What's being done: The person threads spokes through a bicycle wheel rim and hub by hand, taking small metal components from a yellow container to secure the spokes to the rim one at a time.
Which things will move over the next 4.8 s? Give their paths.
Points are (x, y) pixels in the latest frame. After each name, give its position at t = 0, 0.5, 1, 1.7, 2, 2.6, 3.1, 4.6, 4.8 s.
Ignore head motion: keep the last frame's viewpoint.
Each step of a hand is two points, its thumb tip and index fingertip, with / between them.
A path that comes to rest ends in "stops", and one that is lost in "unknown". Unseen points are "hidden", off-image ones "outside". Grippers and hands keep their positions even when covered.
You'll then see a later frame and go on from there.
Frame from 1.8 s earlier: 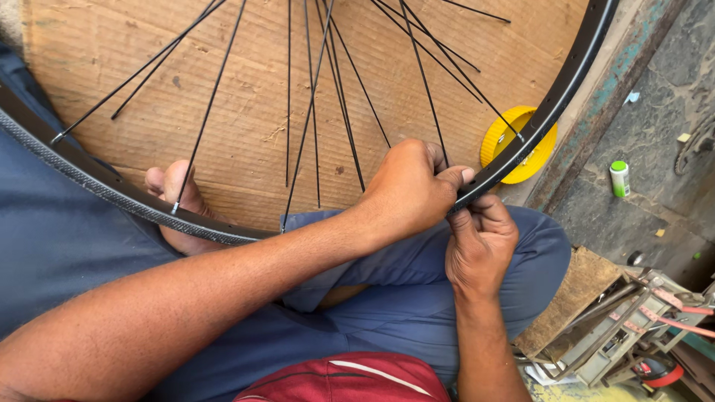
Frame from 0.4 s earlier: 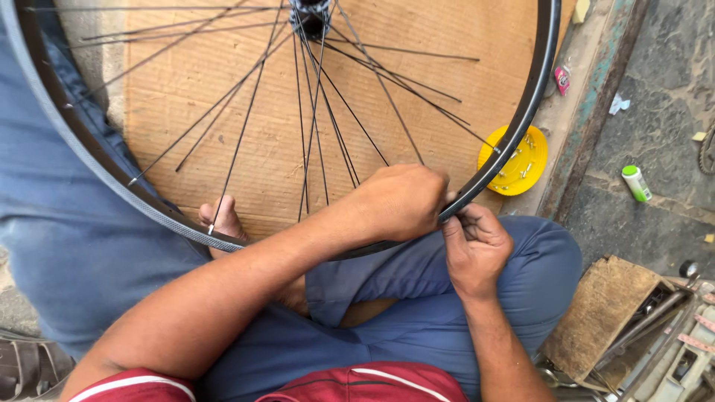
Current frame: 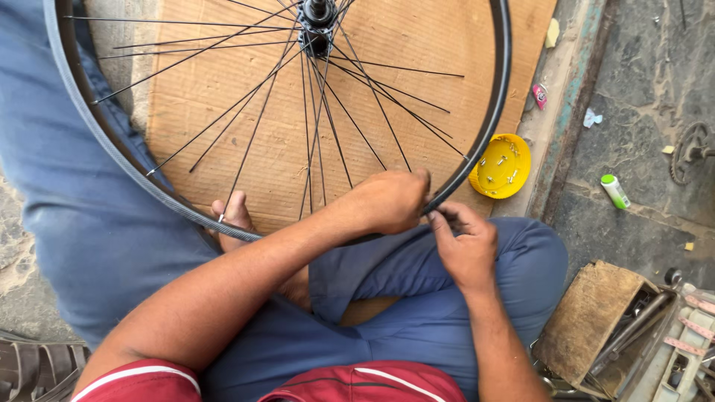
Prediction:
black bicycle wheel: (316, 28) (316, 38) (323, 41) (333, 38) (344, 45) (332, 52) (302, 57) (303, 43) (304, 42)
left hand: (427, 211)/(416, 191) (408, 206)/(399, 189) (384, 220)/(364, 219) (359, 84)/(365, 100) (371, 101)/(371, 110) (360, 105)/(363, 103) (402, 150)/(405, 144) (429, 155)/(431, 160) (431, 156)/(433, 161)
right hand: (434, 212)/(436, 200) (416, 215)/(414, 193) (393, 232)/(400, 199) (387, 173)/(387, 172) (416, 39)/(390, 30) (350, 193)/(357, 162) (503, 162)/(504, 153) (451, 183)/(467, 178) (452, 180)/(468, 176)

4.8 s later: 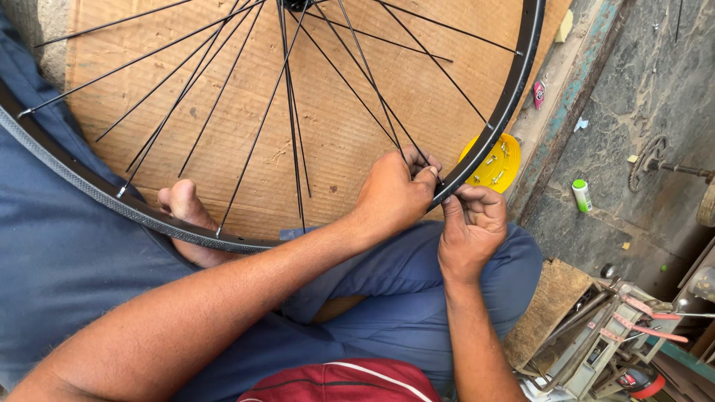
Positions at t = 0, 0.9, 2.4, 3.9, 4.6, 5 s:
black bicycle wheel: (295, 6) outside stops
small silver spoke nipple: hidden (504, 181) hidden (448, 208) (429, 195) (429, 192)
left hand: (434, 168)/(434, 172) (435, 182)/(422, 190) (427, 183)/(426, 191) (426, 177)/(418, 190) stops
right hand: (449, 194)/(468, 192) (502, 191)/(507, 181) (459, 205)/(457, 202) (437, 202)/(437, 199) stops

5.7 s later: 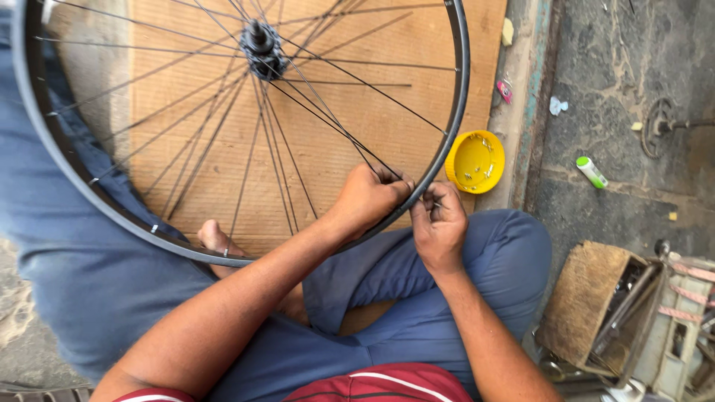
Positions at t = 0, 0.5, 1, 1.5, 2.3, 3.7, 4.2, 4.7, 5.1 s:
left hand: (408, 184)/(410, 188) (408, 182)/(408, 186) (410, 180)/(406, 184) (413, 185)/(408, 193) (403, 184)/(403, 197) (412, 182)/(409, 194) (411, 179)/(408, 191) (407, 173)/(389, 187) (395, 168)/(385, 183)
right hand: (416, 194)/(419, 193) (416, 192)/(418, 193) (416, 191)/(418, 192) (420, 197)/(423, 198) (420, 194)/(424, 194) (418, 196)/(424, 193) (413, 201)/(421, 192) (422, 185)/(426, 183) (451, 191)/(452, 180)

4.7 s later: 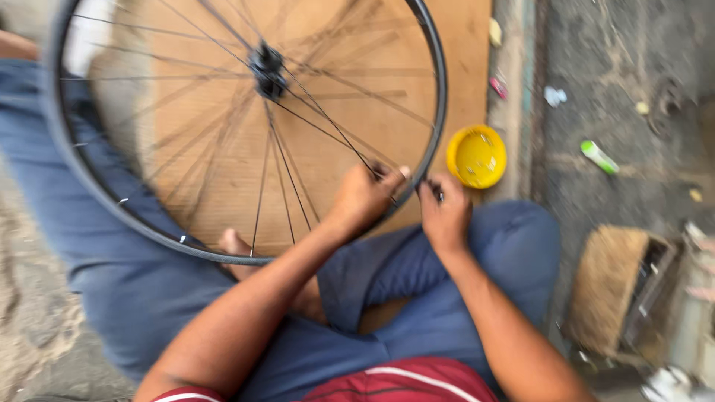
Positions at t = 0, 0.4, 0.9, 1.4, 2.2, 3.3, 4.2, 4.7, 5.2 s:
black bicycle wheel: (267, 71) (262, 78) (262, 99) (262, 118) (260, 111) (259, 104) stops
left hand: (405, 173)/(390, 189) (393, 169)/(387, 185) (390, 158)/(390, 177) stops
right hand: (424, 184)/(428, 182) (455, 188)/(455, 177) (428, 199)/(423, 191) (407, 207)/(405, 200) (400, 207)/(410, 202) (401, 210)/(413, 206) (404, 208)/(418, 206) (400, 206)/(410, 203) (397, 203)/(407, 197)

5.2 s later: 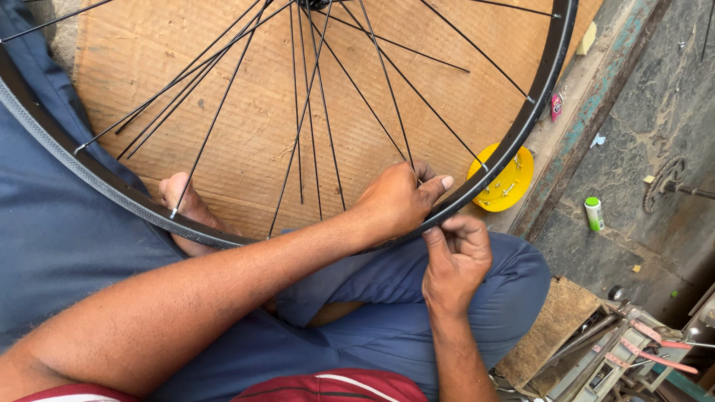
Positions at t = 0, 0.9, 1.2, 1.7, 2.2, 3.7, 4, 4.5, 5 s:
black bicycle wheel: (313, 4) outside outside outside outside outside outside outside outside
bunch of loose black spokes: hidden hidden hidden hidden hidden (330, 75) (286, 109) (346, 55) (350, 67)
left hand: (449, 180)/(432, 194) (446, 221)/(424, 206) (443, 218)/(422, 211) (442, 223)/(422, 208) (432, 236)/(424, 204) (471, 197)/(443, 205) (470, 200)/(436, 204) (469, 195)/(437, 203) (453, 213)/(438, 212)
right hand: (429, 225)/(445, 225) (431, 225)/(436, 214) (429, 226)/(432, 215) (431, 225)/(433, 215) (437, 228)/(439, 220) (301, 56)/(302, 54) (265, 31)/(275, 47) (330, 67)/(350, 62) (337, 101)/(345, 110)

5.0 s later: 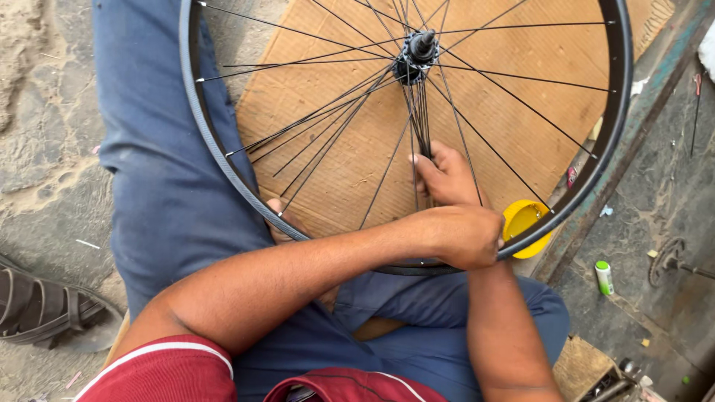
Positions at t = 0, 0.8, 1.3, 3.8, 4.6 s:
black bicycle wheel: (416, 58) (419, 55) (421, 48) (471, 102) (437, 133)
bunch of loose black spokes: (422, 134) (455, 130) (464, 130) (453, 182) (442, 193)
left hand: (496, 250)/(482, 250) (484, 230)/(465, 228) (435, 175)/(455, 145) (488, 107)/(516, 86) (377, 275)/(382, 260)
right hand: (410, 156)/(413, 164) (484, 171)/(488, 174) (487, 165)/(484, 161) (438, 203)/(439, 231) (425, 224)/(433, 228)

